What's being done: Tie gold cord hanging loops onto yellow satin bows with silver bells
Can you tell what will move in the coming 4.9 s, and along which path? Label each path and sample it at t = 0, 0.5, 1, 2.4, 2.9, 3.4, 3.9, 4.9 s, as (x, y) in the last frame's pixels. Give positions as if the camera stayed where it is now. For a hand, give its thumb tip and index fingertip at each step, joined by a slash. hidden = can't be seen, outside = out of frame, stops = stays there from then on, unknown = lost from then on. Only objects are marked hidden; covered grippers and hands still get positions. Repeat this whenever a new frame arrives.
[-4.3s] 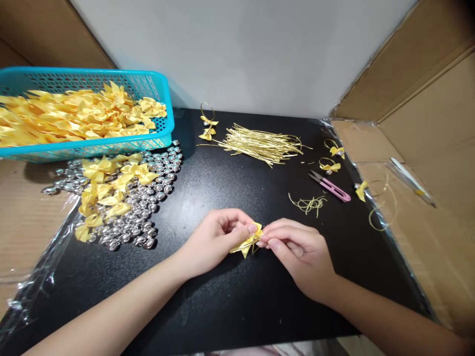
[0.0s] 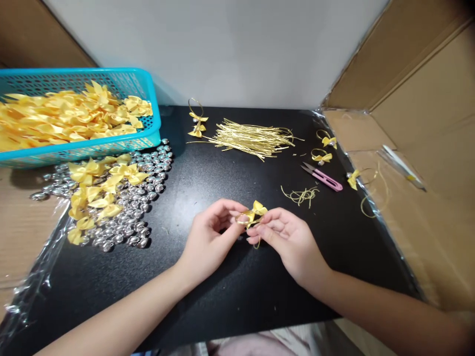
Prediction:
yellow satin bow with gold cord and silver bell: (253, 214) (259, 211) (259, 212) (259, 221) (260, 221) (260, 222) (259, 220) (238, 205)
left hand: (249, 219)/(246, 216) (251, 227)/(251, 213) (256, 227)/(255, 225) (255, 220)/(252, 224) (257, 223)/(256, 223) (258, 222)/(256, 225) (260, 225)/(261, 218) (238, 202)/(235, 205)
right hand: (255, 226)/(261, 227) (267, 216)/(271, 218) (262, 220)/(269, 217) (250, 236)/(254, 233) (253, 227)/(257, 232) (252, 228)/(256, 233) (251, 229)/(257, 229) (257, 237)/(253, 226)

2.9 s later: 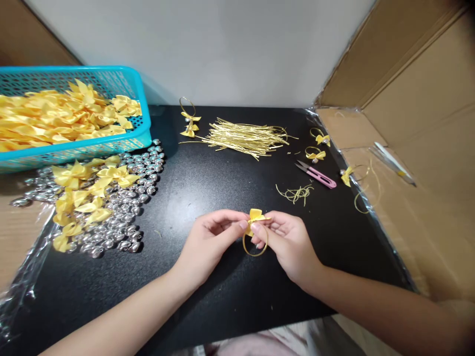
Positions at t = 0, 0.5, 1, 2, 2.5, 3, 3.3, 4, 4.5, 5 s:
yellow satin bow with gold cord and silver bell: (255, 221) (254, 221) (253, 220) (232, 206) (249, 216) (248, 218) (248, 220) (254, 247) (251, 234) (246, 231)
left hand: (251, 223)/(251, 223) (252, 222)/(250, 225) (254, 225)/(255, 217) (232, 202)/(229, 206) (241, 218)/(243, 221) (245, 218)/(244, 223) (245, 220)/(245, 226) (249, 242)/(250, 254) (247, 232)/(245, 241) (241, 230)/(242, 238)
right hand: (248, 227)/(252, 232) (246, 228)/(250, 233) (245, 229)/(252, 229) (251, 237)/(247, 226) (249, 231)/(251, 238) (254, 226)/(251, 233) (256, 235)/(257, 241) (262, 221)/(260, 233) (262, 213)/(264, 224) (262, 220)/(266, 229)

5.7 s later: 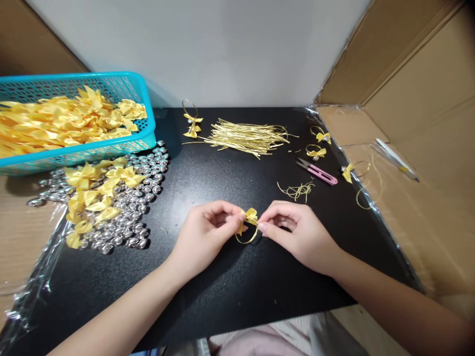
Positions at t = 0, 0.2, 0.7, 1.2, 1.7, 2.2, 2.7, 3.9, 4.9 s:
yellow satin bow with gold cord and silver bell: (248, 220) (248, 220) (250, 221) (251, 220) (252, 219) (249, 222) (246, 218) (250, 223) (232, 199)
left hand: (249, 217)/(246, 222) (249, 218)/(246, 222) (251, 220)/(248, 224) (253, 222)/(251, 223) (251, 222)/(249, 218) (251, 219)/(249, 226) (249, 217)/(246, 223) (241, 228)/(238, 236) (230, 199)/(214, 198)
right hand: (258, 226)/(259, 231) (259, 226)/(260, 234) (258, 226)/(271, 234) (252, 222)/(269, 229) (251, 222)/(267, 229) (249, 226)/(264, 229) (256, 232)/(253, 240) (262, 213)/(264, 216) (245, 251)/(235, 241)

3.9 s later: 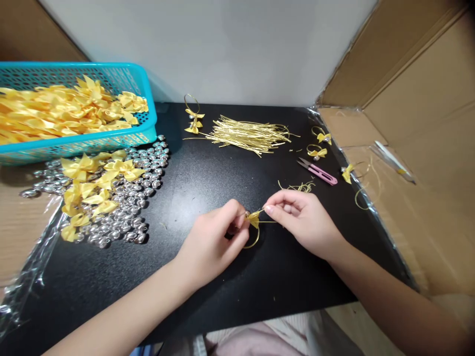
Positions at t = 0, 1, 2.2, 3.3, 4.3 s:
yellow satin bow with gold cord and silver bell: (251, 220) (233, 195) (246, 206) (244, 205) (250, 211)
left hand: (242, 225)/(239, 232) (231, 195)/(215, 193) (235, 213)/(228, 223) (237, 208)/(221, 217) (249, 211)/(227, 217)
right hand: (264, 209)/(265, 213) (246, 247)/(235, 238) (270, 217)/(265, 212) (261, 209)/(257, 220) (245, 229)/(242, 238)

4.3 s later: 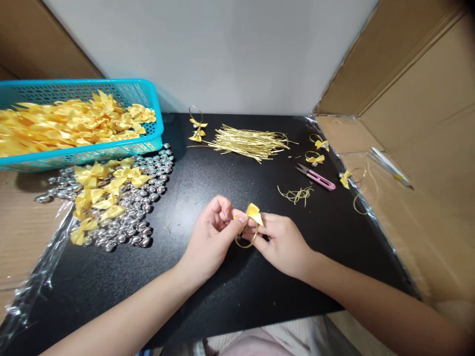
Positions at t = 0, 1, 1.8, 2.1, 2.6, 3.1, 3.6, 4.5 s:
yellow satin bow with gold cord and silver bell: (250, 216) (257, 226) (258, 230) (257, 231) (260, 228) (263, 233) (263, 234) (260, 231)
left hand: (249, 215)/(228, 221) (253, 227)/(237, 237) (251, 229)/(235, 237) (251, 231)/(243, 237) (252, 231)/(247, 235) (260, 234)/(247, 238) (261, 234)/(252, 236) (258, 223)/(258, 225)
right hand: (246, 234)/(243, 243) (257, 216)/(260, 218) (257, 220)/(254, 226) (252, 222)/(255, 227) (274, 198)/(275, 201) (295, 180)/(297, 182) (312, 177)/(313, 178) (328, 164)/(329, 166)

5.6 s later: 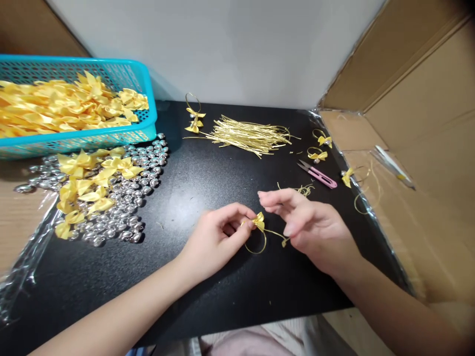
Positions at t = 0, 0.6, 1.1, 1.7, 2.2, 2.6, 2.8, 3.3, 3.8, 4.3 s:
yellow satin bow with gold cord and silver bell: (257, 223) (259, 236) (251, 229) (252, 224) (255, 229) (256, 228) (258, 230) (256, 231) (251, 215) (242, 205)
left hand: (255, 224)/(257, 224) (264, 232)/(266, 236) (257, 226)/(261, 225) (257, 225)/(258, 222) (256, 226)/(248, 223) (257, 228)/(249, 229) (254, 226)/(246, 230) (256, 228)/(246, 229) (246, 220)/(243, 218) (240, 204)/(233, 202)
right hand: (287, 240)/(292, 238) (260, 239)/(258, 237) (254, 225)/(250, 226) (257, 221)/(251, 219) (254, 220)/(256, 224) (253, 224)/(256, 227) (252, 220)/(256, 220) (251, 223)/(256, 224) (260, 218)/(254, 222) (251, 232)/(252, 238)

